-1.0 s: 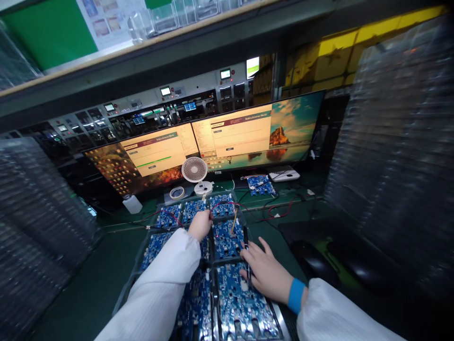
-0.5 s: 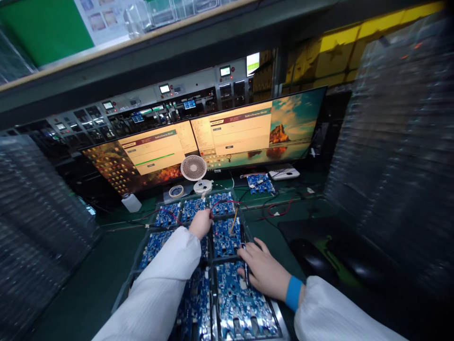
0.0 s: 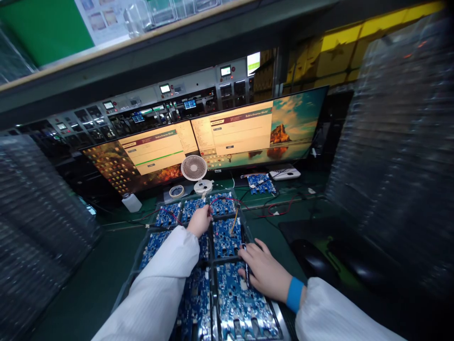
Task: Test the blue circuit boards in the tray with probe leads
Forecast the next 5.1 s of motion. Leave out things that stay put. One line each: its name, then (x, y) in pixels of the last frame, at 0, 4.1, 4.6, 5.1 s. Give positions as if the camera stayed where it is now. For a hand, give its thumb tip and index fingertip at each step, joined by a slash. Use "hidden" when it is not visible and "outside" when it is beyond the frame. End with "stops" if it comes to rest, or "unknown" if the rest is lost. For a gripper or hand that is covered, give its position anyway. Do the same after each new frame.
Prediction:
black marker pen: (245, 258) (274, 253) (274, 289) (263, 237)
black pen cap: hidden (262, 227) (238, 298) (199, 261)
left hand: (208, 219)/(213, 215) (196, 262)/(206, 261) (244, 317)/(240, 299) (202, 269)/(200, 249)
right hand: (241, 269)/(239, 261) (265, 251)/(259, 242) unknown

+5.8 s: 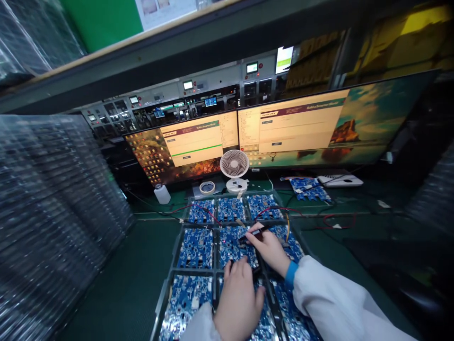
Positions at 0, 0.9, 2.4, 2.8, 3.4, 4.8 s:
black marker pen: (253, 234) (255, 235) (416, 295) (408, 298) (392, 292) (391, 298)
red and black power lead: (202, 209) (202, 209) (202, 209) (204, 210) (206, 213) (176, 283)
gray probe lead with white plug: (240, 223) (240, 223) hidden (251, 225) stops
right hand: (244, 231)/(248, 235) (245, 231)/(248, 236) (405, 288)/(389, 287) (394, 290)/(382, 290) (383, 286)/(373, 286) (377, 292)/(374, 290)

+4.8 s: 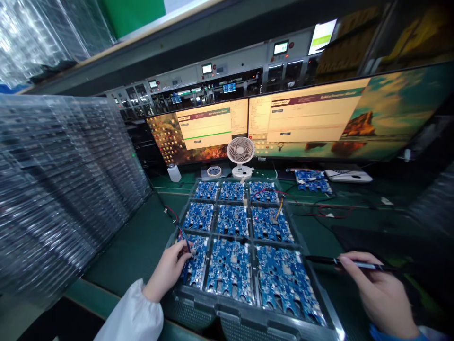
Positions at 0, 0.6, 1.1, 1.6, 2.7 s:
red and black power lead: (181, 234) (183, 235) (185, 234) (147, 221) (168, 226)
left hand: (190, 251)/(193, 250) (190, 255)/(191, 253) (187, 253)/(197, 240) (137, 242)/(141, 230) (176, 231)/(179, 230)

